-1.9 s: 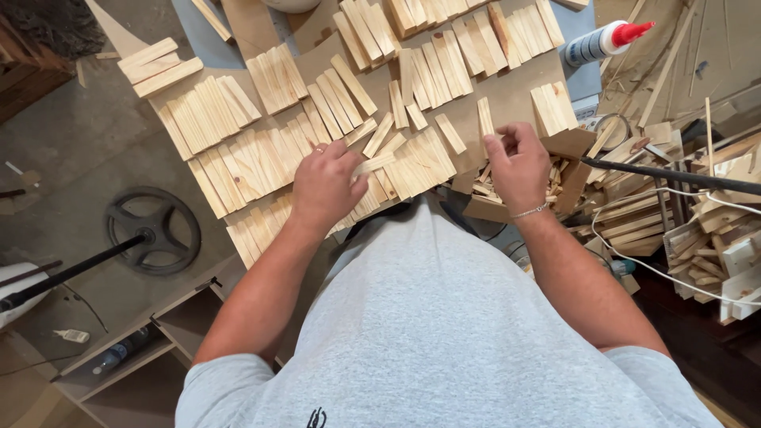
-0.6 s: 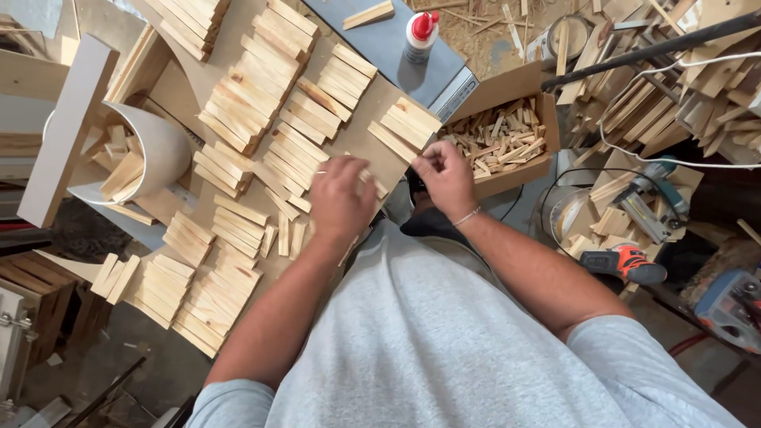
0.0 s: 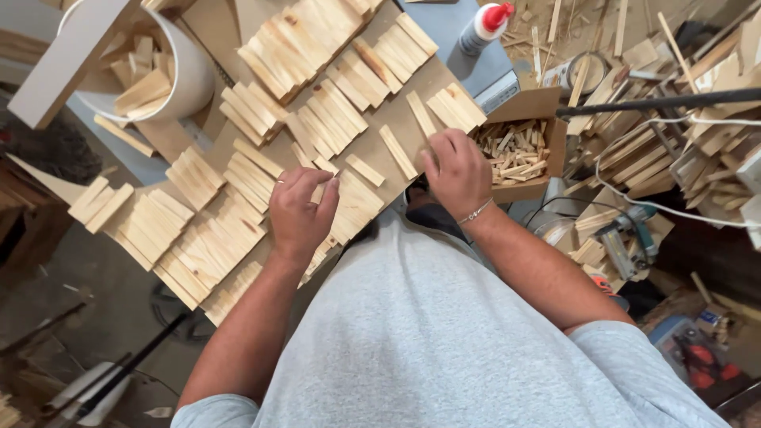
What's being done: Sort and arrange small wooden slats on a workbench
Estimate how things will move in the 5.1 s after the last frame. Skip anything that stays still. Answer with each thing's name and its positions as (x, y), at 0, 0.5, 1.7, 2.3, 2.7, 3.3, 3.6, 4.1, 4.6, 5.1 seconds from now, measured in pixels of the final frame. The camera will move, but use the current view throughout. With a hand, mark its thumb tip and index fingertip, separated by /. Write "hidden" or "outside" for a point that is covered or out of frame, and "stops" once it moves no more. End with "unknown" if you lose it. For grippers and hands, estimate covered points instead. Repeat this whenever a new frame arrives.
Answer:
pale wooden slat: (422, 117) (398, 151) (391, 153) (403, 151) (408, 143) (408, 146) (411, 145) (405, 148) hidden hidden
left hand: (335, 180)/(333, 178) (290, 217)/(288, 217) (239, 236)/(239, 238) (239, 236)/(238, 237) (243, 235)/(243, 236) (253, 238)/(254, 240) (259, 239)/(259, 239) (310, 224)/(306, 218) (404, 153)/(403, 151) (420, 147)/(415, 147)
right hand: (423, 151)/(434, 145) (421, 168)/(420, 162) (413, 178)/(407, 170) (416, 169)/(420, 159) (432, 153)/(430, 149) (415, 172)/(421, 158) (426, 159)/(424, 156) (413, 168)/(416, 164) (414, 178)/(424, 175) (441, 160)/(439, 157)

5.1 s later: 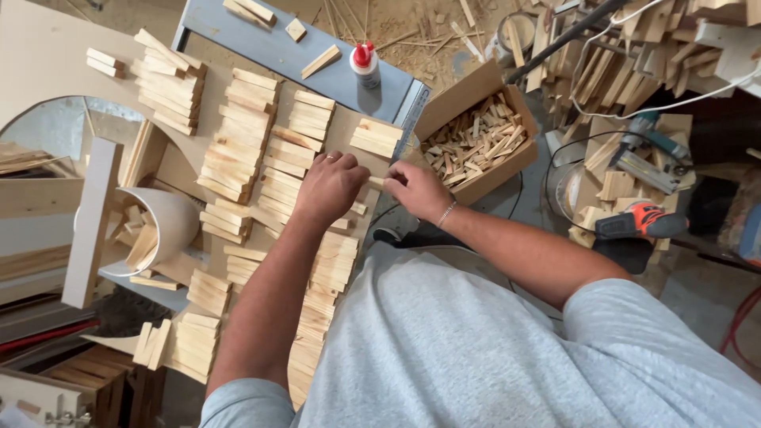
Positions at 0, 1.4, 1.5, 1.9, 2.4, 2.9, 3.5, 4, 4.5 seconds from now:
pale wooden slat: hidden (347, 190) (347, 190) (347, 190) (370, 189) (362, 184) (353, 179) stops
pale wooden slat: (342, 202) (342, 202) (342, 202) (342, 202) (366, 198) (359, 195) (351, 191) stops
left hand: (363, 179)/(360, 181) (306, 201)/(289, 168) (253, 209)/(236, 194) (266, 291)/(253, 285) (337, 244)/(330, 239) (356, 200)/(356, 190) (260, 265)/(251, 259) (262, 310)/(256, 311) (295, 287)/(287, 293)
right hand: (387, 181)/(385, 178) (376, 204)/(373, 189) (375, 207)/(370, 198) (364, 217)/(363, 200) (390, 190)/(390, 202) (401, 173)/(400, 193) (407, 160)/(411, 149) (403, 162)/(398, 155) (293, 269)/(293, 267)

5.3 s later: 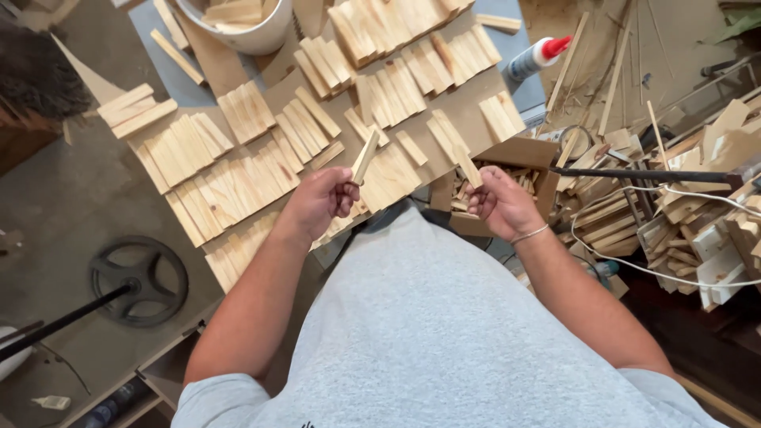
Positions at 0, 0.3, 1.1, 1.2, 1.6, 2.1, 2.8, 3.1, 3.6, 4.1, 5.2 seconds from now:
pale wooden slat: (365, 157) (417, 156) (456, 151) (458, 147) (486, 143) (499, 147) (495, 137) (497, 129) (494, 127) (555, 96) (542, 90)
pale wooden slat: (468, 168) (495, 155) (488, 129) stops
left hand: (347, 173)/(351, 180) (403, 174)/(400, 172) (447, 172)/(433, 169) (451, 168)/(435, 165) (468, 157)/(458, 160) (495, 161)/(490, 170) (494, 172)/(498, 143) (498, 159)/(499, 135) (495, 152)/(497, 132) (503, 149)/(502, 130) (516, 143)/(515, 120)
right hand: (484, 174)/(479, 174) (509, 165)/(505, 165) (493, 149)/(504, 151) (492, 146)/(501, 151) (496, 166)/(493, 159) (505, 164)/(498, 157) (498, 154)/(494, 159) (504, 152)/(511, 145) (508, 145)/(513, 146) (554, 117)/(560, 114) (542, 109)/(549, 102)

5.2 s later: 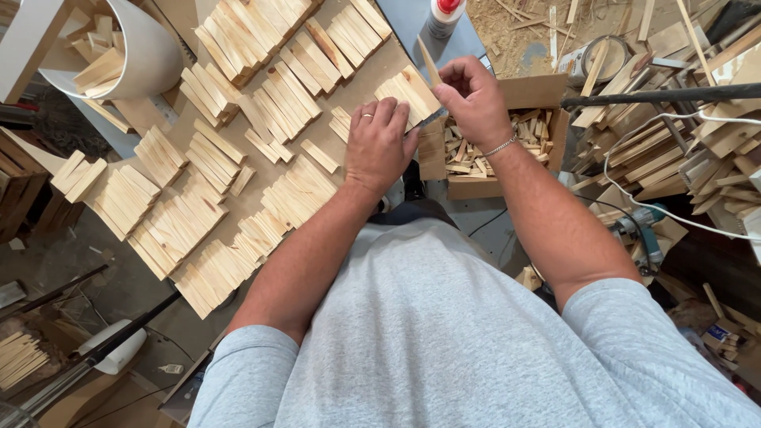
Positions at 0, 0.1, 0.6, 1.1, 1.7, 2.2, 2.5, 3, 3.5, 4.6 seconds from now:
pale wooden slat: (429, 63) (433, 62) (440, 116) (353, 201) (328, 243) (307, 207) (301, 209) (312, 219) (266, 188) (240, 179)
long wooden slat: (220, 141) (220, 141) (220, 141) (220, 141) (220, 141) (220, 141) (220, 141) (209, 147) (197, 150) (197, 150)
left hand: (418, 131)/(405, 107) (418, 134)/(405, 106) (359, 185)/(351, 177) (357, 207)/(353, 186) (320, 227)/(333, 230) (253, 202)/(238, 191) (237, 183)/(231, 180) (242, 184)/(232, 184) (248, 208)/(249, 206) (199, 213)/(200, 208)
right hand: (436, 86)/(441, 75) (440, 85)/(445, 76) (451, 133)/(451, 121) (380, 206)/(373, 193) (340, 263)/(332, 243) (322, 227)/(325, 211) (311, 225)/(311, 210) (322, 233)/(324, 219) (279, 193)/(285, 190) (247, 195)/(249, 176)

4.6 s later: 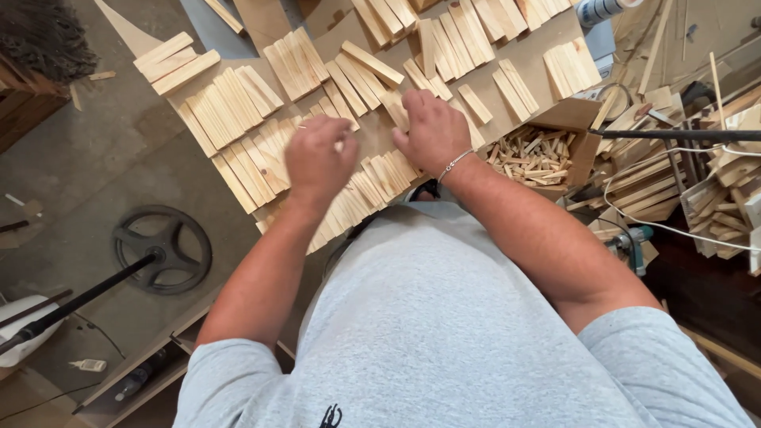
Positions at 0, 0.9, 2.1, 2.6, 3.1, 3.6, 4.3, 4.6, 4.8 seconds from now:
short wooden slat: (419, 77) (419, 77) (419, 77) (419, 77) (408, 87) (420, 162) (402, 162) (407, 160) (406, 154)
left hand: (349, 136)/(353, 130) (386, 185)/(387, 168) (391, 182)/(388, 172) (396, 99)/(400, 76) (397, 102)/(401, 70) (411, 152)/(415, 151) (376, 153)/(374, 149) (375, 165)/(375, 154) (392, 179)/(397, 161)
right hand: (396, 130)/(409, 109) (455, 173)/(462, 171) (415, 180)/(425, 181) (414, 108)/(432, 101) (418, 105)/(422, 100) (429, 182)/(432, 161) (410, 178)/(421, 173) stops

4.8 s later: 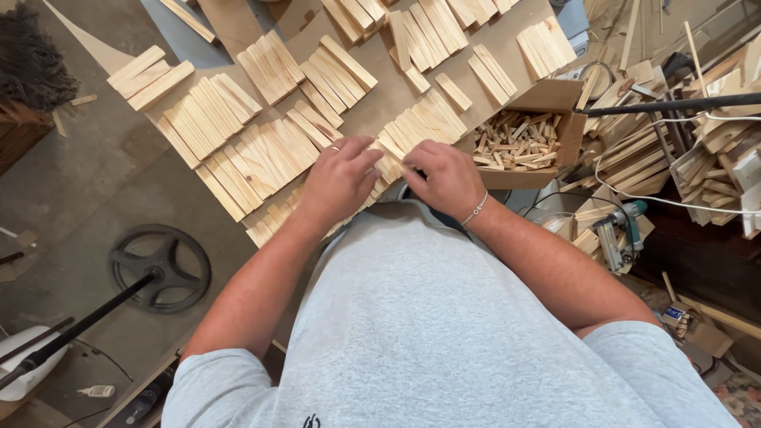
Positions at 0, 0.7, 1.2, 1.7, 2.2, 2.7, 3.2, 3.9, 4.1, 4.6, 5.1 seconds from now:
short wooden slat: (417, 80) (413, 78) (444, 136) (532, 77) (533, 64) (530, 69) (522, 73) stops
left hand: (380, 172)/(383, 155) (374, 153)/(372, 150) (421, 124)/(431, 120) (502, 78)/(498, 62) (523, 72)/(535, 40) (512, 68)/(530, 41) (512, 70)/(531, 46) (517, 61)/(526, 46) (518, 58)/(529, 42) (529, 57)/(532, 52) (469, 44)/(472, 37)
right hand: (403, 168)/(409, 167) (417, 89)/(424, 96) (469, 127)/(459, 130) (537, 102)/(550, 95) (533, 82)/(547, 93) (531, 90)/(544, 85) (528, 89)/(537, 92) (540, 91)/(531, 91) (592, 60)/(593, 52) (590, 42)/(582, 33) (582, 76)/(558, 105)

